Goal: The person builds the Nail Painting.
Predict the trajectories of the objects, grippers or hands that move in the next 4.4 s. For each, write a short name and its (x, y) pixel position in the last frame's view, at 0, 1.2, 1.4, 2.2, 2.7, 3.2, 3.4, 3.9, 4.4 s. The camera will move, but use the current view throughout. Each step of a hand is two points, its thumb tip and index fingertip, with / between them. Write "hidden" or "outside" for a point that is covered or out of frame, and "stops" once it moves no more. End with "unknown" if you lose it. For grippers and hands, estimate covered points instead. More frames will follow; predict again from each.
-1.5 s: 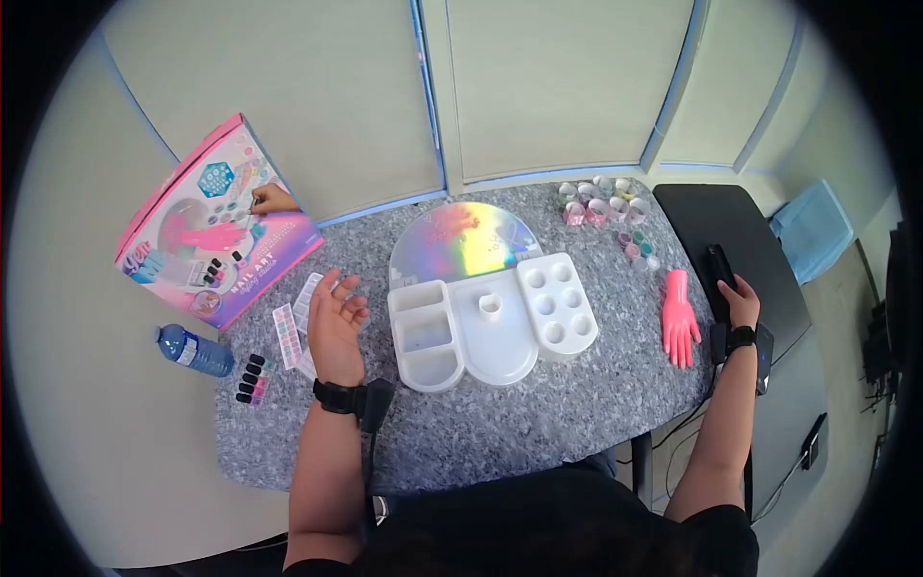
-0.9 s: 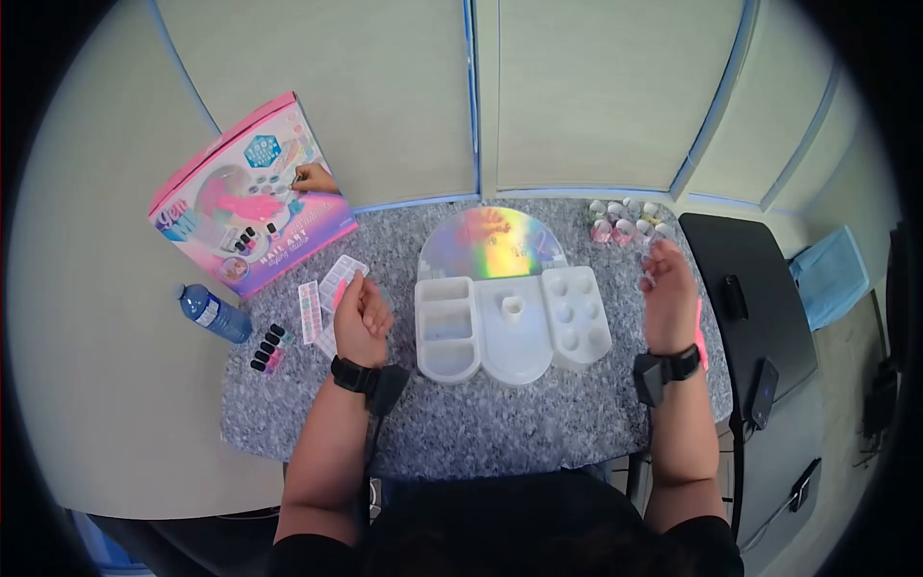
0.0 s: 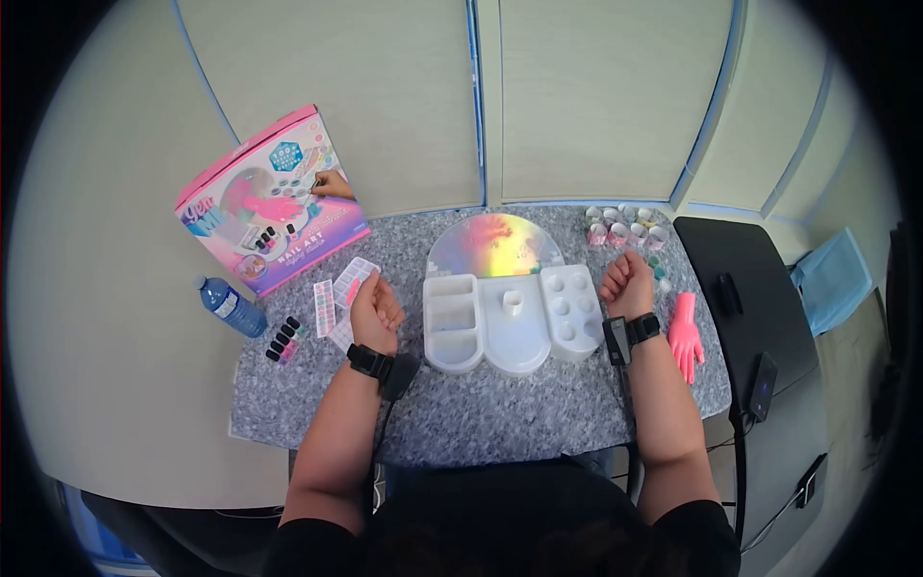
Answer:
purple glitter pot: hidden hidden hidden hidden (620, 275) (562, 277) (557, 282) stops
green glitter pot: (653, 261) (653, 261) (653, 261) hidden hidden hidden hidden hidden (593, 265)
left hand: (371, 266)/(382, 288) (371, 265)/(385, 287) (369, 263)/(382, 285) (353, 258)/(394, 260) (354, 261)/(398, 264) stops
right hand: (627, 243)/(628, 269) (624, 241)/(619, 271) (628, 240)/(625, 270) (644, 256)/(643, 249) (617, 279)/(619, 269) (569, 281)/(564, 270) (565, 287)/(561, 275) (646, 252)/(648, 241) (594, 272)/(597, 257)

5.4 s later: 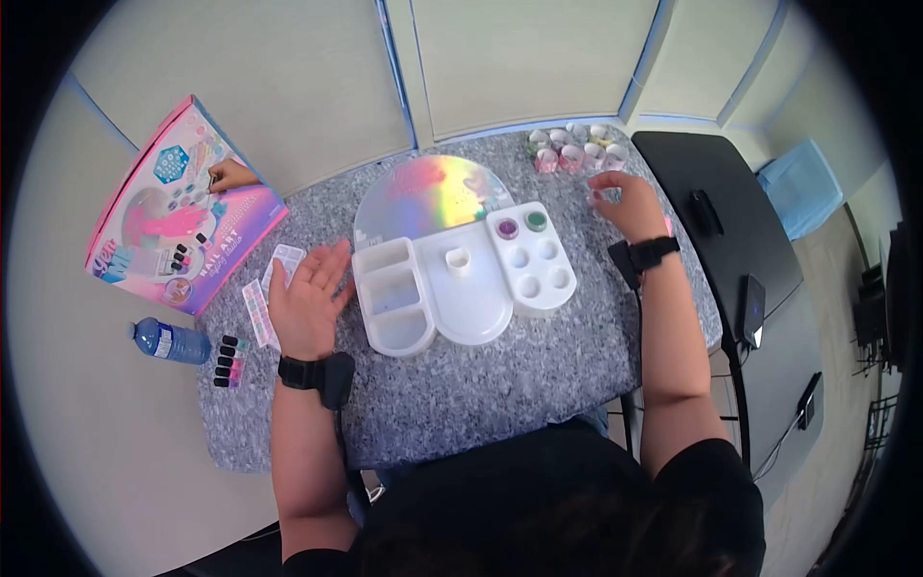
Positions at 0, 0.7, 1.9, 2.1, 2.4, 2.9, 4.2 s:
pink glitter pot: (597, 195) (517, 254) stops
bright blue glitter pot: (624, 198) (624, 198) (550, 247) stops
pale blue glitter pot: hidden (628, 217) hidden hidden hidden (564, 250) (523, 278)
right hand: (595, 192)/(592, 181) (520, 261)/(517, 248) (558, 254)/(554, 234) (558, 251)/(554, 234) (601, 224)/(596, 201) (583, 263)/(567, 234) (630, 217)/(632, 198)

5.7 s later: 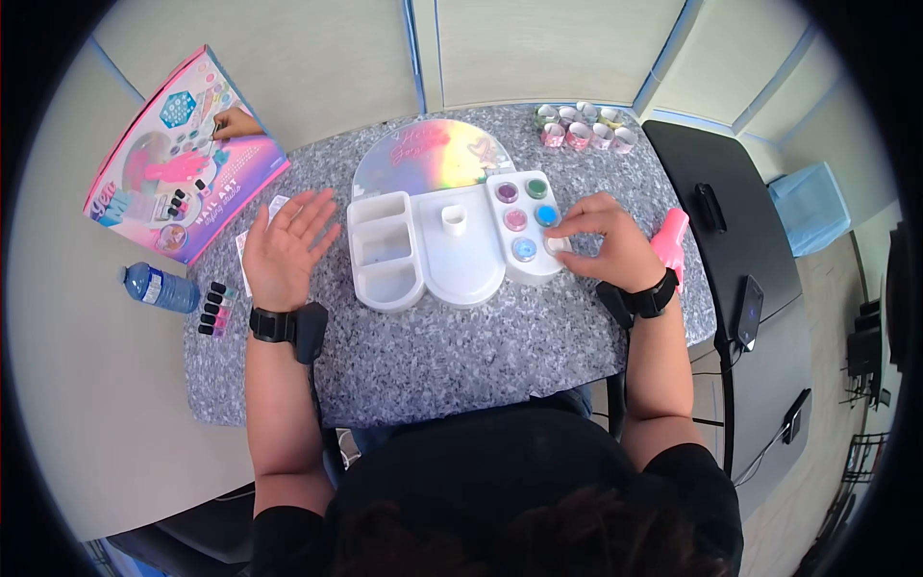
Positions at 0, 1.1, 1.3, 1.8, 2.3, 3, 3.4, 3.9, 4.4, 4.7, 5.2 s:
white glitter pot: (557, 244) (540, 246) stops
white compartment tray: (277, 208) (266, 215) (278, 217) (268, 204) (288, 188) (343, 176) (344, 177) (297, 223) (305, 231) stops
left hand: (259, 200)/(309, 188) (278, 200)/(290, 191) (282, 217)/(259, 203) (283, 222)/(249, 197) (310, 200)/(269, 172) (318, 221)/(301, 187) (298, 220)/(284, 196) (286, 228)/(269, 216) (209, 297)/(179, 283) (225, 345)/(203, 336) (221, 335)/(207, 330)
right hand: (566, 255)/(553, 231) (555, 254)/(542, 229) (555, 255)/(541, 230) (555, 256)/(541, 227) (410, 214)/(402, 173) (372, 157)/(373, 139) (374, 162)/(376, 142) (346, 166)/(349, 134) (349, 153)/(345, 116) (376, 159)/(368, 123) (413, 231)/(400, 203)

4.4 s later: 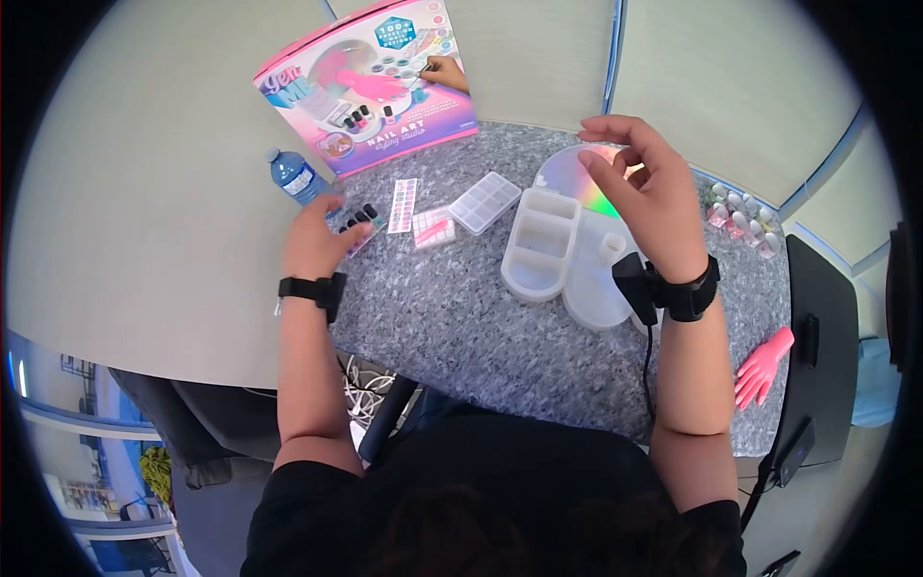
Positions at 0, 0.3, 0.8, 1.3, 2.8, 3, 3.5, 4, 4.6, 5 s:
purple nail polish bottle: (342, 244) (342, 245) (339, 252) (482, 244) hidden hidden hidden hidden (519, 256) (516, 256)
hot pink nail polish bottle: (350, 237) (350, 237) (350, 237) (350, 237) (487, 267) (506, 262) (518, 267) (528, 271) (547, 258) (534, 258)
left hand: (361, 215)/(333, 189) (348, 264)/(327, 246) (349, 254)/(335, 242) (471, 255)/(446, 152) (494, 270)/(489, 238) (516, 275)/(484, 175) (530, 283)/(510, 178) (521, 274)/(527, 187) (502, 259)/(501, 184) (417, 235)/(373, 173)
right hand: (585, 160)/(590, 126) (614, 180)/(616, 146) (608, 253)/(607, 224) (484, 252)/(471, 233) (501, 281)/(492, 248) (517, 279)/(510, 251) (526, 270)/(529, 258) (535, 282)/(536, 263) (548, 263)/(552, 247) (536, 264)/(546, 249)

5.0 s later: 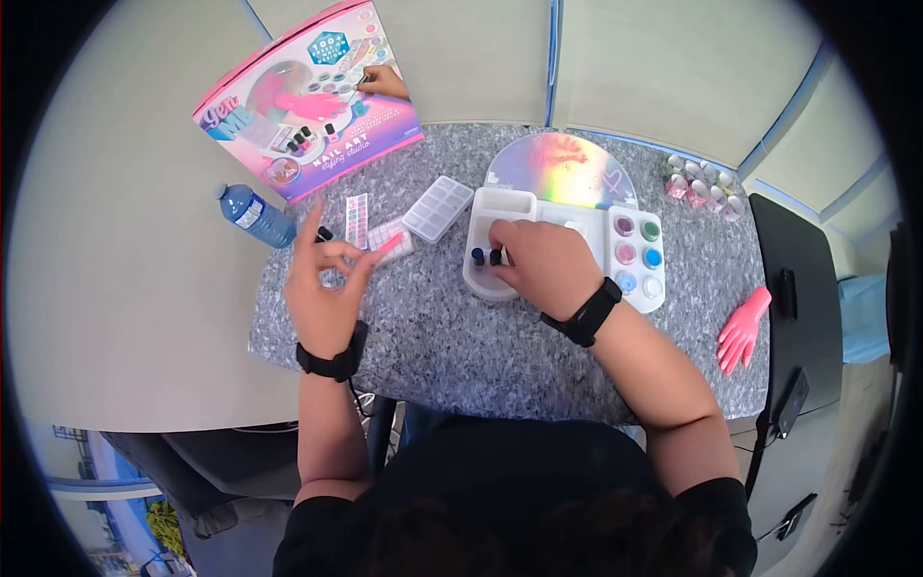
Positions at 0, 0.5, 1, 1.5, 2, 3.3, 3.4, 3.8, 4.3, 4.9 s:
light pink nail polish bottle: (312, 256) (311, 259) (475, 277) (509, 258) (507, 261) stops
pale glitter nail polish bottle: (321, 245) (321, 245) (321, 245) (321, 245) (321, 245) (518, 264) stops
teal nail polish bottle: (327, 237) (327, 237) (327, 237) (327, 237) (327, 237) (327, 237) (327, 237) (324, 233) (482, 274) (503, 268)
left hand: (373, 254)/(320, 198) (329, 263)/(289, 229) (459, 286)/(425, 195) (347, 251)/(331, 207) (325, 255)/(300, 229) (487, 273)/(488, 186) (443, 240)/(432, 189) (327, 236)/(319, 223) (468, 280)/(476, 251) (485, 274)/(487, 262)
right hand: (497, 265)/(506, 248) (496, 266)/(502, 233) (484, 287)/(472, 255) (512, 259)/(514, 248) (505, 262)/(503, 241) (521, 272)/(523, 250) (525, 273)/(524, 247) (521, 279)/(525, 254) (530, 270)/(528, 250) (533, 277)/(532, 256)

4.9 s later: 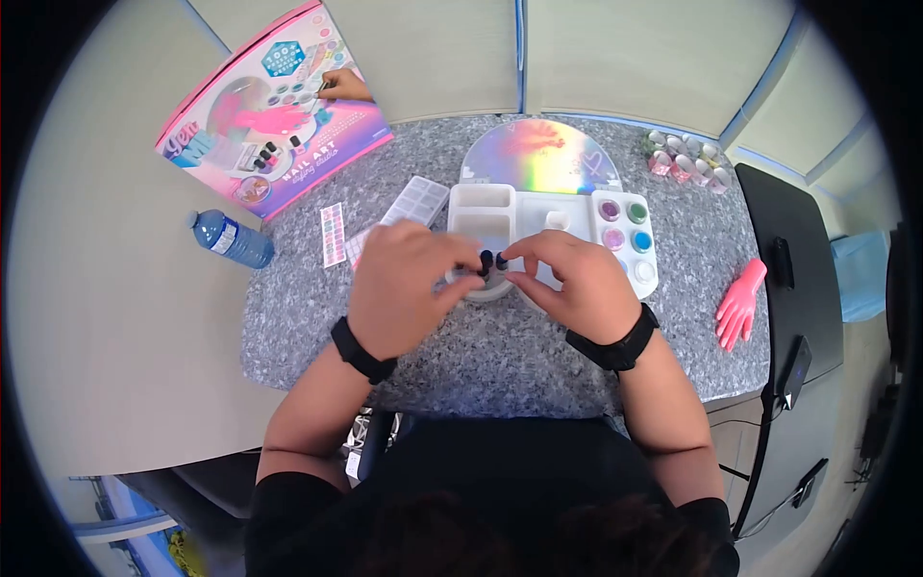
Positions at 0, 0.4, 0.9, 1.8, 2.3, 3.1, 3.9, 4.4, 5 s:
white compartment tray: (417, 203) (417, 203) (418, 200) (442, 177) (479, 174) (468, 184) stops
clear tray of artificial nails: (356, 247) (356, 247) (356, 247) (356, 247) (356, 247) (373, 229) (448, 196) (470, 175) (475, 197)
pink tweezers: (366, 254) (366, 254) (366, 254) (366, 254) (366, 254) (375, 233) (395, 273) stops
teal nail polish bottle: (483, 276) (459, 273) stops
left hand: (467, 277)/(468, 265) (412, 230)/(375, 178) (423, 236)/(384, 169) (455, 241)/(391, 152) (359, 233)/(343, 193) (383, 236)/(392, 189) (407, 219)/(387, 161) (394, 214)/(379, 182) (403, 241)/(390, 194)
right hand: (518, 276)/(514, 254) (550, 244)/(548, 223) (588, 208)/(584, 190) (485, 164)/(491, 142) (514, 151)/(504, 132) (500, 168)/(494, 132) (500, 188)/(479, 174) (504, 175)/(497, 160) (485, 190)/(492, 182)

